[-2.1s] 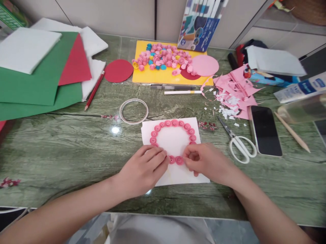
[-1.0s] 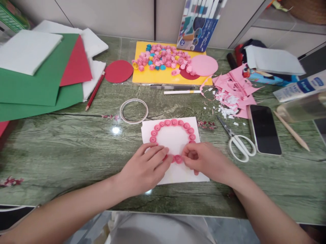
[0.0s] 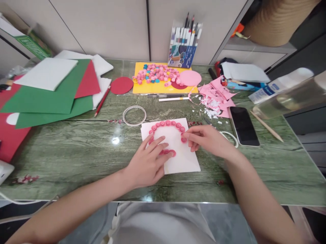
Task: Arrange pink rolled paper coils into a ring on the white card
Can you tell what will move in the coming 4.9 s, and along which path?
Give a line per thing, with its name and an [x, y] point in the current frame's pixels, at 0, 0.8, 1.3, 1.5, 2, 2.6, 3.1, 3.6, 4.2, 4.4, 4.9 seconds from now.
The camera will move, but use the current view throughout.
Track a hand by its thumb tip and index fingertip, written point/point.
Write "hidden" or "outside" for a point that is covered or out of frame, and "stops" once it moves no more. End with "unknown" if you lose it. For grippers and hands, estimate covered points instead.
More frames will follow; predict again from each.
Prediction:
thin white tape roll: [134, 116] [134, 116] [134, 116] [136, 114] [160, 122] [162, 125] [162, 127] [175, 142] [134, 109] stops
left hand: [164, 165]/[174, 155] [164, 166]/[174, 154] [153, 132]/[156, 120] [143, 120]/[143, 120] [165, 135]/[163, 133] [170, 140]/[166, 139] [171, 143]/[169, 142] [177, 155]/[178, 157] [161, 127]/[164, 124] [175, 139]/[177, 141] [169, 140]/[165, 142]
right hand: [184, 135]/[185, 141] [187, 134]/[186, 138] [191, 133]/[190, 135] [190, 132]/[189, 134] [185, 136]/[176, 125] [189, 138]/[183, 132] [183, 139]/[180, 137] [193, 128]/[193, 129] [189, 134]/[184, 130] [182, 141]/[176, 134] [180, 146]/[170, 139]

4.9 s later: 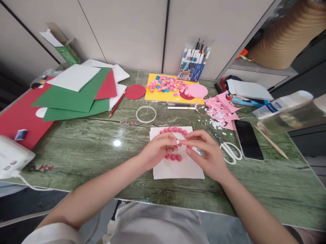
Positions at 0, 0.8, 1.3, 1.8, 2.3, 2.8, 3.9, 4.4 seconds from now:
pink rolled paper coil: hidden hidden hidden hidden hidden [177, 89] [183, 141] [182, 141]
left hand: [178, 143]/[175, 145] [180, 147]/[180, 149] [181, 150]/[185, 150] [181, 148]/[188, 147] [169, 105]/[172, 103] [177, 93]/[177, 93] [182, 140]/[182, 138] [183, 141]/[182, 138]
right hand: [188, 150]/[179, 142] [191, 146]/[189, 145] [190, 146]/[191, 148] [192, 150]/[194, 153] [211, 137]/[214, 137] [218, 132]/[223, 131] [188, 141]/[187, 143] [187, 141]/[186, 143]

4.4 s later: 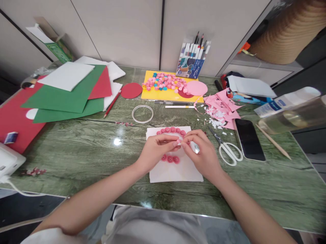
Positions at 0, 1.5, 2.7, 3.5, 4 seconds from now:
pink rolled paper coil: [179, 144] [179, 144] [178, 145] [167, 138] [161, 125]
left hand: [179, 143]/[179, 140] [179, 144]/[179, 141] [181, 147]/[178, 144] [171, 140]/[168, 129] [162, 127]/[159, 121]
right hand: [184, 143]/[184, 145] [184, 144]/[184, 145] [192, 141]/[189, 134] [193, 140]/[190, 134] [197, 135]/[194, 132]

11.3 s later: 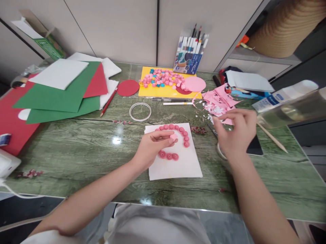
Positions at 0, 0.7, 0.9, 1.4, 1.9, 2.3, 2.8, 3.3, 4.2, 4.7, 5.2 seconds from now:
pink rolled paper coil: [174, 138] [174, 140] [175, 142] [181, 144] [186, 149] [182, 154] [181, 155] [180, 155] stops
left hand: [175, 140]/[173, 133] [175, 142]/[178, 139] [176, 145]/[179, 140] [175, 149]/[183, 143] [173, 152]/[180, 150] [173, 159]/[175, 159] [173, 158]/[173, 159] [173, 158]/[176, 157] [173, 161]/[179, 155] [168, 150]/[170, 150] [153, 135]/[157, 134]
right hand: [216, 120]/[218, 120] [183, 143]/[184, 145] [181, 144]/[183, 147] [183, 145]/[184, 147] [190, 148]/[191, 151] [186, 150]/[188, 154] [184, 151]/[187, 155] [184, 151]/[187, 155] [189, 143]/[189, 145] [181, 152]/[188, 150] [179, 152]/[187, 147]

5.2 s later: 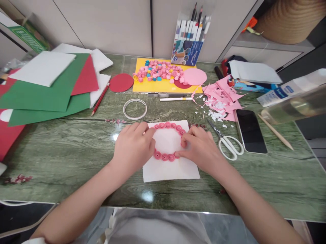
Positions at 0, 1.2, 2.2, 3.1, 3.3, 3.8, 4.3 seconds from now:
thin white tape roll: [135, 109] [135, 109] [135, 109] [137, 109] [139, 111] [140, 112] [152, 118]
left hand: [148, 135]/[152, 134] [136, 121]/[136, 118] [138, 119]/[139, 118] [140, 119]/[140, 119] [142, 120]/[143, 121] [148, 122]/[147, 123] [161, 134]/[160, 131]

